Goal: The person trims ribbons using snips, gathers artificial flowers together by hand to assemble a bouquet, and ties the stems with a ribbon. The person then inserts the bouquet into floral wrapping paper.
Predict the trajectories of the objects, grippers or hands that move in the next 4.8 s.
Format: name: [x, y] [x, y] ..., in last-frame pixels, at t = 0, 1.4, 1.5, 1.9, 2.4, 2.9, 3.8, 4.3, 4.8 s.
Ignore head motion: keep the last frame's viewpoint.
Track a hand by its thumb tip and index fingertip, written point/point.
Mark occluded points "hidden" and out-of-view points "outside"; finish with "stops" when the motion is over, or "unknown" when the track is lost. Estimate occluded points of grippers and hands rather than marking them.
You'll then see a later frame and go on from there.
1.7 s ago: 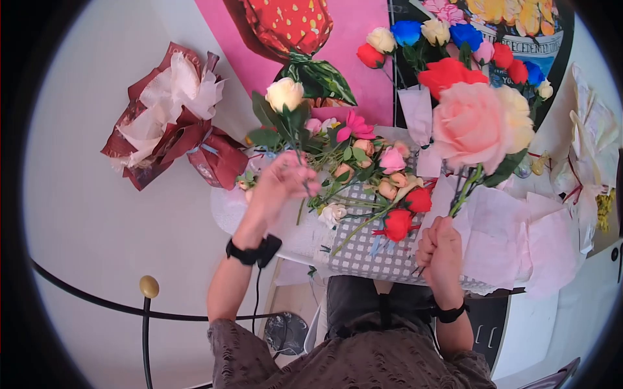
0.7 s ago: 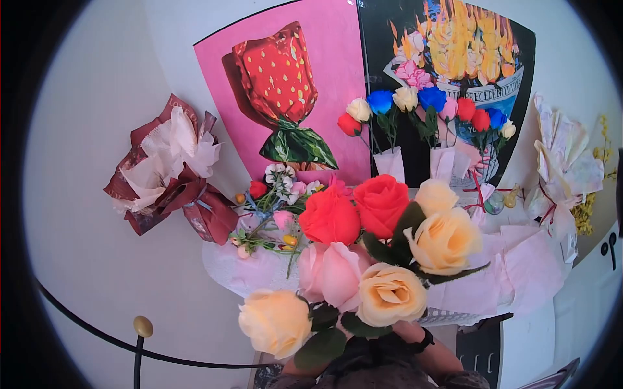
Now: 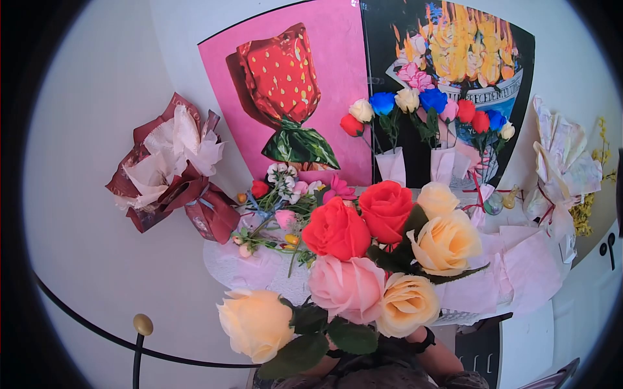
bouquet of red, pink and cream roses: [382, 255] [401, 219] [402, 217] [392, 218] [395, 221] [403, 203] [446, 190] stops
cream rose with leafy stem: [257, 324] [255, 94] [198, 152] [181, 229] [167, 207] [202, 209] [303, 176] stops
magenta dahlia stem: [338, 189] [338, 189] [338, 189] [338, 189] [338, 189] [338, 189] [338, 189] [327, 177] [269, 154]
left hand: [343, 269]/[326, 247] [299, 207]/[311, 205] [291, 224]/[311, 230] [365, 278]/[321, 258] [356, 261]/[317, 250] [316, 193]/[307, 199] [311, 217]/[306, 207] [314, 218]/[309, 214] [275, 189]/[271, 188]
right hand: [379, 316]/[385, 289] [399, 290]/[387, 298] [400, 287]/[390, 299] [400, 286]/[390, 297] [393, 290]/[386, 292] [401, 284]/[397, 286] [430, 266]/[421, 282] stops

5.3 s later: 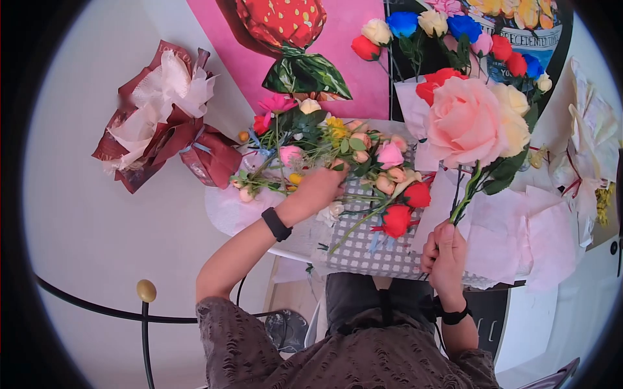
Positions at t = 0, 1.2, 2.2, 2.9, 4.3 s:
bouquet of red, pink and cream roses: [472, 131] [459, 130] [504, 138] [493, 143] [493, 142]
small pink rose stem: [389, 155] [436, 177] [327, 111] [333, 111] [333, 111]
left hand: [339, 186]/[335, 179] [436, 233]/[433, 220] [321, 138]/[321, 137] [320, 138]/[316, 136] [324, 133]/[326, 123]
right hand: [451, 224]/[437, 242] [431, 224]/[422, 216] [466, 220]/[451, 226] [457, 225]/[441, 234] [457, 230]/[440, 238]

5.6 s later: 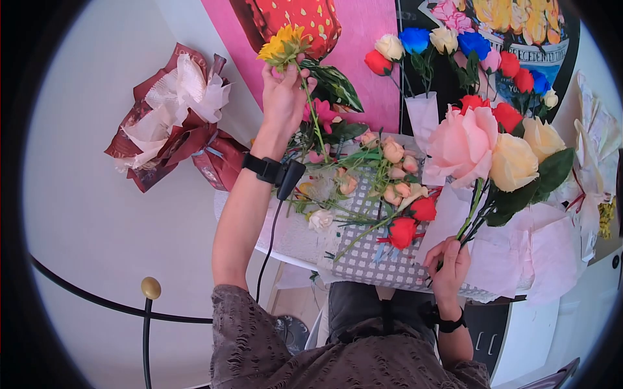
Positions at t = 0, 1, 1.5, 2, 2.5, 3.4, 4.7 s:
bouquet of red, pink and cream roses: [492, 159] [484, 112] [482, 126] [462, 135] [443, 136] [439, 191] [476, 188]
yellow sunflower stem: [285, 47] [328, 79] [415, 147] [377, 166] [378, 172] [422, 283] [469, 267]
left hand: [294, 64]/[283, 56] [361, 138]/[366, 119] [431, 187]/[427, 163] [433, 232]/[431, 219] [436, 234]/[428, 214] [417, 242]/[413, 210] unknown
right hand: [457, 240]/[441, 250] [467, 217]/[446, 226] [456, 233]/[433, 235] [451, 232]/[431, 227] [452, 233]/[430, 215] [432, 253]/[433, 232] [488, 220]/[484, 208]

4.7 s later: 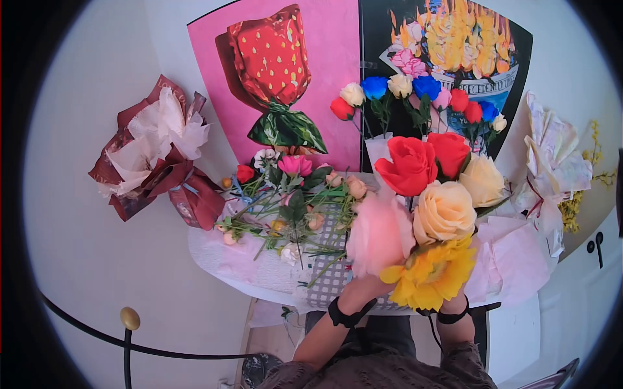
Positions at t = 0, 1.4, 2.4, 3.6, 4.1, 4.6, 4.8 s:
bouquet of red, pink and cream roses: [428, 209] [409, 221] [442, 207] [445, 159] [453, 177] [451, 204] [455, 211]
yellow sunflower stem: [431, 272] [437, 280] [484, 268] [493, 174] [499, 211] [499, 243] [501, 245]
right hand: [442, 232]/[438, 224] [396, 254]/[406, 226] [420, 224]/[435, 197] [411, 222]/[410, 224] [406, 237]/[429, 199] [416, 250]/[430, 221] [421, 249]/[434, 221]

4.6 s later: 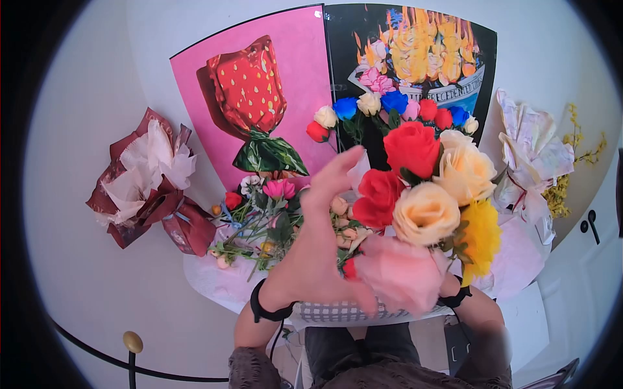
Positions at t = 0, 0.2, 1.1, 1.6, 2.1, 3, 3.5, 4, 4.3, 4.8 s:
bouquet of red, pink and cream roses: [426, 209] [425, 215] [420, 238] [425, 228] [432, 222] [477, 171] [461, 170] [434, 173] [412, 174] [396, 196]
magenta dahlia stem: [278, 189] [278, 189] [278, 189] [278, 189] [278, 189] [267, 180] [236, 169] [182, 135] [223, 139] [355, 227]
yellow sunflower stem: [479, 239] [482, 241] [469, 250] [466, 201] [465, 189] hidden hidden hidden [442, 151] [440, 178]
left hand: [387, 259]/[360, 170] [390, 213]/[360, 150] [425, 229]/[421, 153] [433, 192]/[425, 135] [403, 170]/[409, 136] [260, 206]/[257, 205] [250, 204]/[239, 188] [207, 167]/[204, 158] [263, 194]/[268, 188] [362, 259]/[364, 239]
right hand: [398, 257]/[409, 228] [402, 255]/[413, 227] [433, 240]/[441, 217] [428, 228]/[434, 207] [432, 233]/[435, 215] [440, 203]/[446, 222] [426, 203]/[437, 226] [402, 209]/[411, 231] [381, 207]/[384, 233] [380, 216]/[373, 215]

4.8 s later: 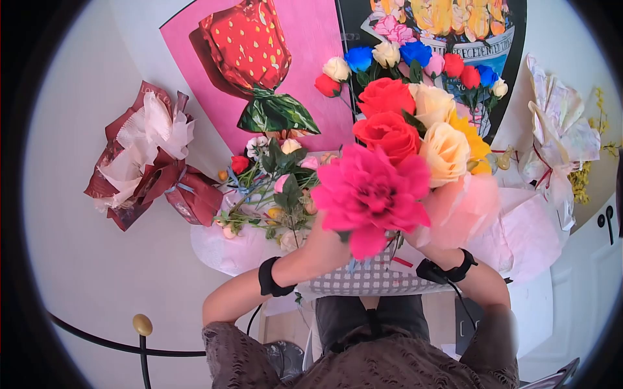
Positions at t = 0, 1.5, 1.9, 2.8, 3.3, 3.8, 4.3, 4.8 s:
bouquet of red, pink and cream roses: [419, 160] [413, 205] [412, 213] [419, 238] [410, 230] [394, 175] [401, 130] [348, 114]
magenta dahlia stem: [370, 197] [384, 272] [360, 278] [386, 315] [391, 311] [373, 233] [388, 152] [303, 119]
yellow sunflower stem: [471, 144] [483, 203] [494, 213] [493, 235] [489, 208] [461, 126] [450, 66] [379, 50]
left hand: [377, 236]/[381, 212] [373, 268]/[382, 249] [362, 267]/[370, 248] [376, 276]/[385, 258] [380, 265]/[386, 245] [384, 242]/[389, 221] [407, 220]/[406, 210] [378, 162]/[376, 157]
right hand: [399, 184]/[391, 181] [452, 180]/[450, 170] [454, 181]/[454, 172] [454, 192]/[458, 184] [431, 193]/[436, 186] [407, 205]/[411, 199] [405, 225]/[404, 220] [378, 218]/[377, 209]

